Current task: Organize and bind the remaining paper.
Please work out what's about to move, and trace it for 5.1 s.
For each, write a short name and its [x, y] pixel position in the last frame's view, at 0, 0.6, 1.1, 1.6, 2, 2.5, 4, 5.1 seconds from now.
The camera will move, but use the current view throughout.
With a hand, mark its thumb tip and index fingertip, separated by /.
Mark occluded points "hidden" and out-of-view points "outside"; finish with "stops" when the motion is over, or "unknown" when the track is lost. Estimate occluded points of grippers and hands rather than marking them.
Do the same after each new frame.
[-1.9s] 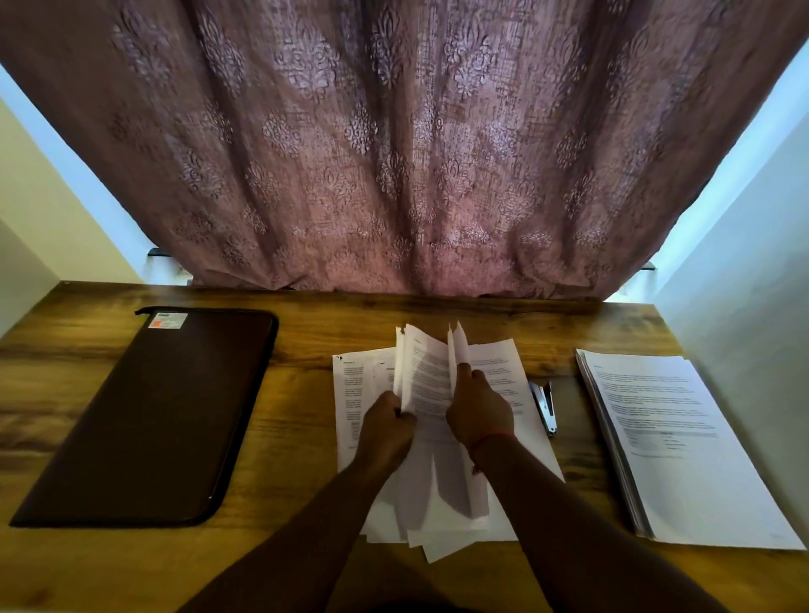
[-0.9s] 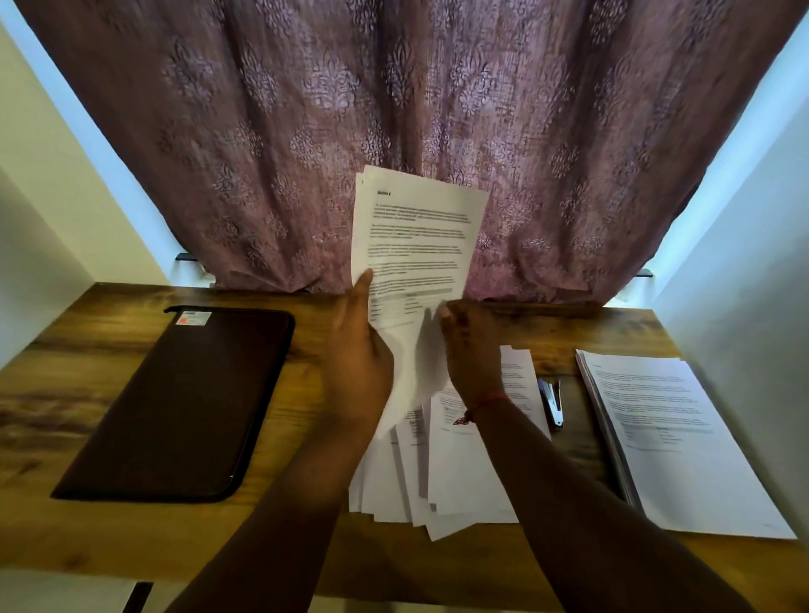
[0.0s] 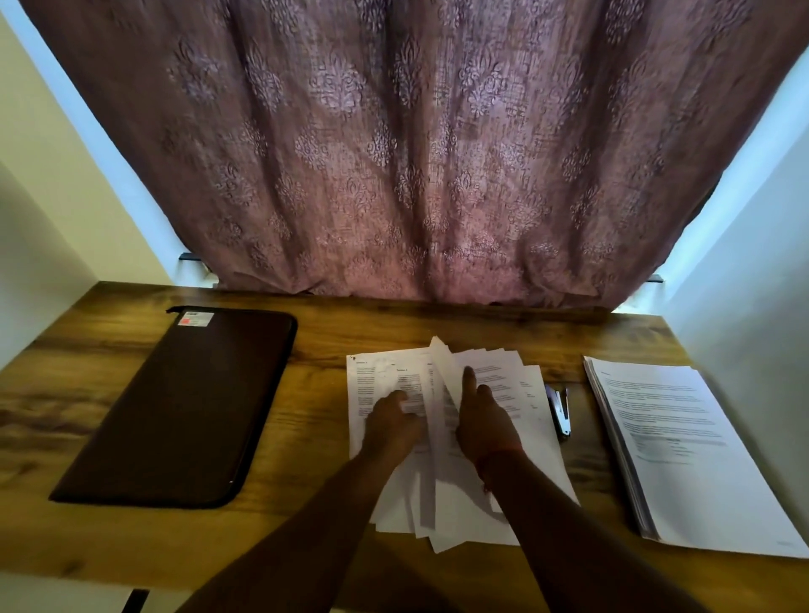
left hand: [412, 415]/[406, 396] [396, 420]/[392, 418] [403, 420]/[392, 411] [432, 422]/[437, 408] [409, 408]/[405, 400] [397, 411]/[396, 399] [361, 323]/[365, 327] [450, 404]/[445, 393]
right hand: [454, 420]/[464, 369] [434, 419]/[440, 404] [431, 417]/[440, 402] [432, 398]/[440, 402] [447, 404]/[446, 405] [444, 400]/[439, 383] [468, 384]/[468, 382] [430, 376]/[437, 381]

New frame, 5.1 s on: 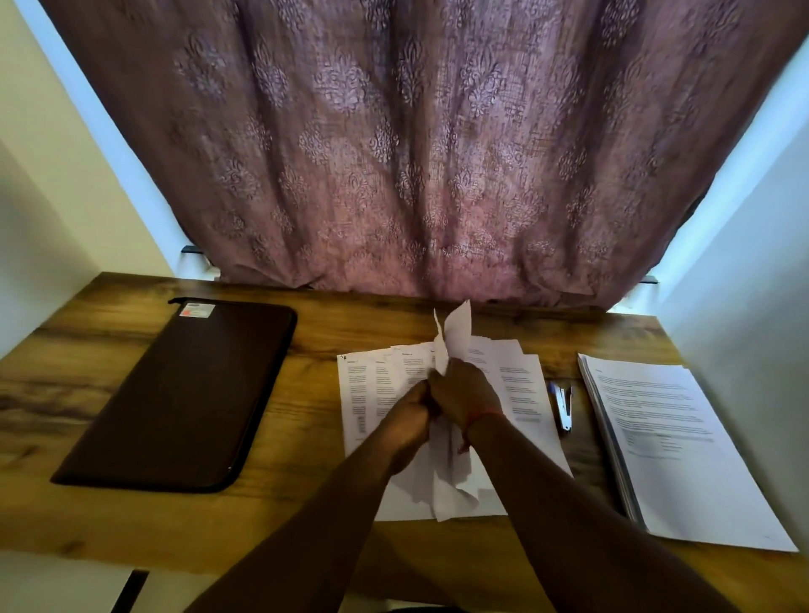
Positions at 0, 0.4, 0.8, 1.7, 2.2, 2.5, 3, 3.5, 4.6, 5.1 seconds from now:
loose printed paper sheets: [455, 423] [447, 423] [451, 422] [453, 422] [450, 415] [459, 402] [444, 417] [472, 439] [483, 408] [446, 439]
left hand: [445, 395]/[441, 385] [384, 407]/[377, 399] [393, 410]/[391, 408] [356, 402]/[351, 402] [363, 383]/[361, 376] [306, 326]/[299, 313] [355, 408]/[356, 402] [379, 427]/[391, 427] [443, 379]/[446, 363] [412, 407]/[407, 403]
right hand: [426, 368]/[433, 374] [435, 386]/[441, 356] [425, 407]/[428, 380] [445, 398]/[453, 377] [448, 400]/[454, 381] [456, 400]/[465, 382] [507, 383]/[511, 349] [393, 414]/[403, 360] [520, 379]/[530, 367] [482, 430]/[485, 407]

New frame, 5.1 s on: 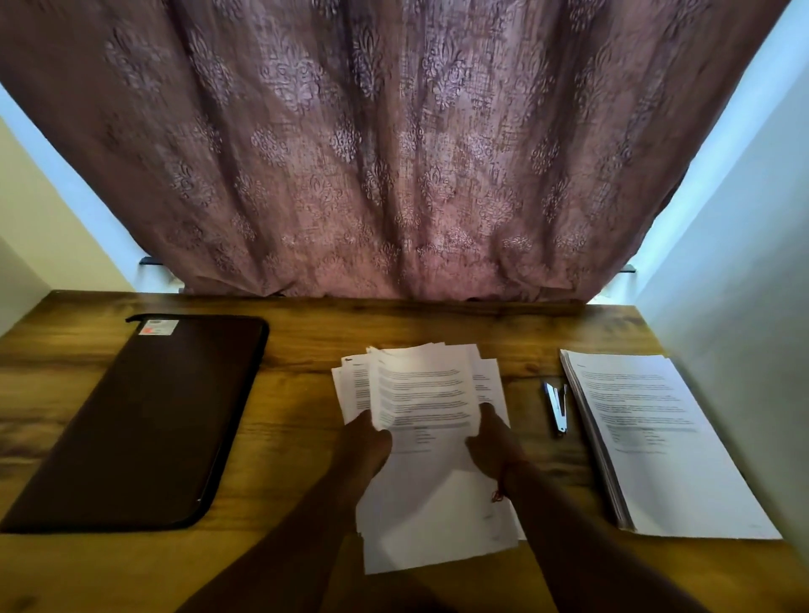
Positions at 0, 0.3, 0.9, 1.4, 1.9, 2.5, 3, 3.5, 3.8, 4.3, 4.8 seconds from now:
loose printed paper sheets: [430, 449] [430, 443] [432, 441] [436, 440] [434, 437] [431, 417] [434, 439] [431, 441] [440, 437] stops
left hand: [393, 419]/[387, 414] [405, 409]/[401, 395] [399, 426]/[378, 407] [407, 421]/[391, 401] [404, 385]/[399, 362] [356, 345]/[354, 328] [402, 413]/[399, 404] [444, 444]/[446, 427] [379, 425]/[363, 412] [342, 406]/[336, 402] [376, 412]/[352, 400]
right hand: [466, 437]/[468, 412] [441, 395]/[460, 379] [444, 410]/[448, 396] [442, 414]/[452, 397] [439, 401]/[448, 391] [475, 384]/[476, 373] [469, 375]/[466, 362] [428, 401]/[431, 394] [439, 414]/[440, 406] stops

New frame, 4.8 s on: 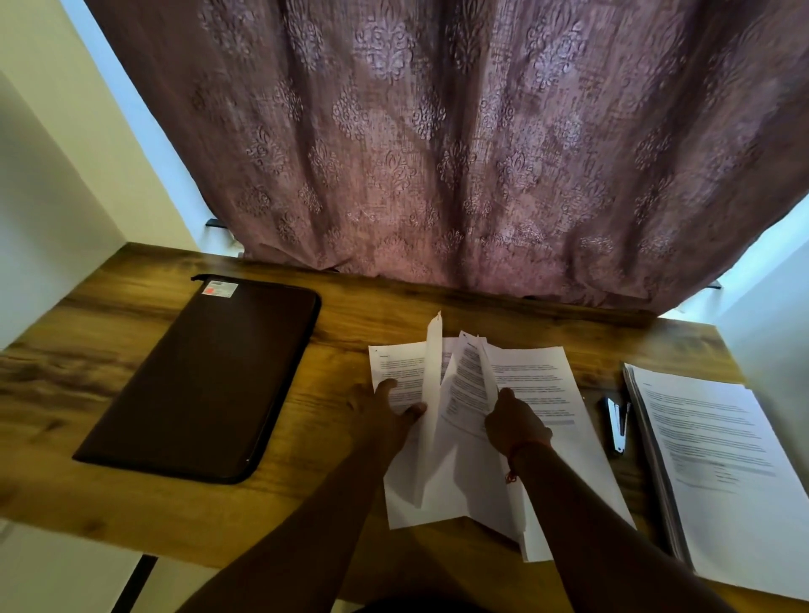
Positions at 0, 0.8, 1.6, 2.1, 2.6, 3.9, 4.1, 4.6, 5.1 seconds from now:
loose printed paper sheets: [483, 436] [491, 425] [491, 435] [495, 431] [499, 429] [502, 428] [497, 429] [483, 424] [485, 441]
left hand: [423, 402]/[399, 386] [419, 326]/[429, 313] [474, 417]/[481, 405] [452, 416]/[463, 393] [506, 441]/[504, 411] [513, 433]/[512, 416] [474, 402]/[454, 372] [426, 402]/[425, 385] [438, 406]/[444, 412]
right hand: [487, 413]/[492, 403] [506, 411]/[503, 401] [503, 393]/[504, 383] [508, 378]/[508, 366] [476, 390]/[486, 390] [499, 374]/[501, 379] [512, 392]/[512, 383] [505, 381]/[506, 369] [440, 404]/[437, 411]

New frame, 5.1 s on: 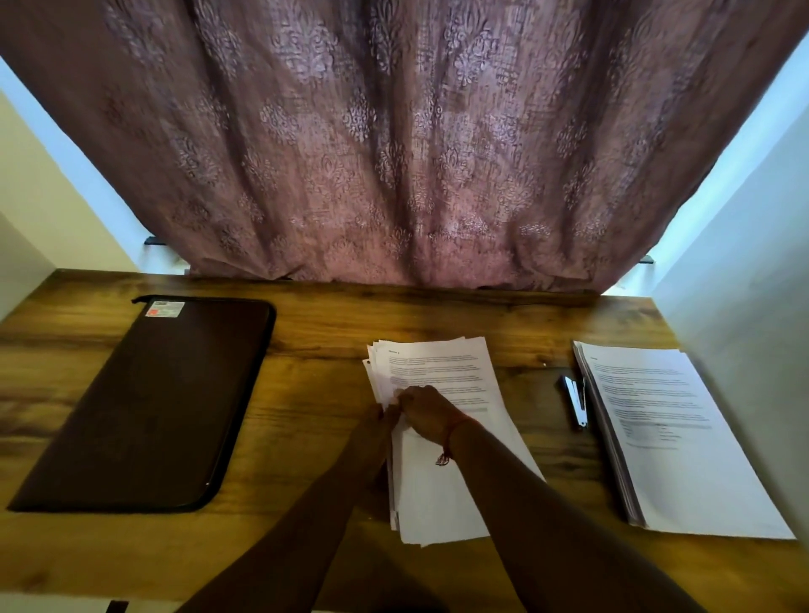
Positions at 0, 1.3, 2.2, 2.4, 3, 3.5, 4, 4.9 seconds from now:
loose printed paper sheets: [449, 432] [424, 355] [432, 364] [434, 364] [432, 360] [429, 356] [424, 343] [425, 339]
left hand: [399, 403]/[405, 408] [365, 349]/[356, 323] [359, 304]/[368, 276] [364, 281]/[354, 263] [373, 280]/[376, 269] [373, 279]/[362, 271] [382, 296]/[389, 302] [363, 279]/[368, 273]
right hand: [402, 401]/[401, 408] [473, 337]/[470, 323] [502, 297]/[503, 280] [502, 295]/[522, 269] [493, 294]/[492, 283] [496, 295]/[498, 276] [463, 314]/[460, 308] [478, 289]/[478, 281]

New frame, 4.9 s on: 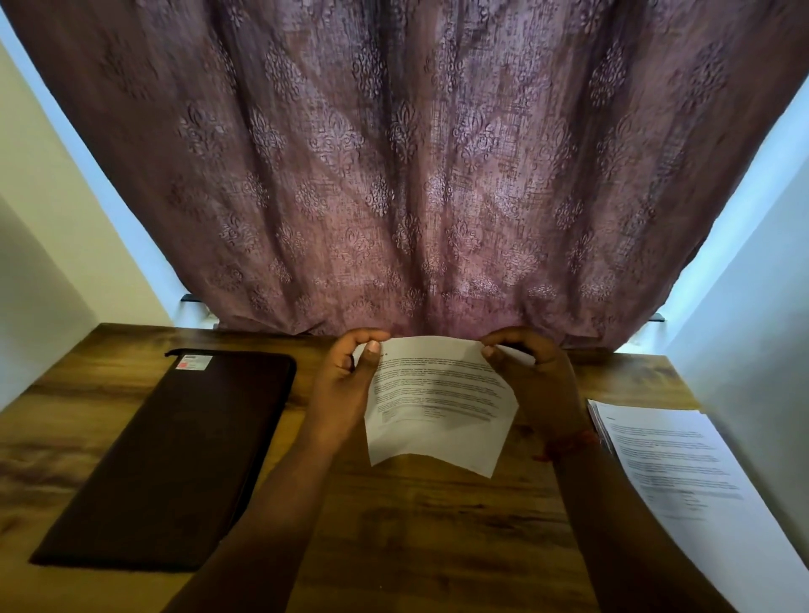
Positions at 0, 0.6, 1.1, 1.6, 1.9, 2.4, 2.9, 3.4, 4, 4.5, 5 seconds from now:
left hand: [380, 342]/[385, 335] [385, 349]/[391, 347] [382, 330]/[389, 323] [389, 333]/[396, 329] [394, 345]/[397, 343] [392, 352]/[400, 352] [393, 355]/[401, 351] [386, 337]/[391, 326] [398, 350]/[404, 347] [393, 356]/[400, 360] [398, 379]/[402, 370]
right hand: [487, 351]/[487, 343] [474, 370]/[476, 358] [480, 342]/[477, 331] [476, 352]/[473, 345] [472, 361]/[471, 353] [474, 369]/[475, 356] [472, 367]/[474, 354] [478, 344]/[471, 336] [470, 365]/[472, 355] [466, 372]/[468, 362] [468, 372]/[465, 365]

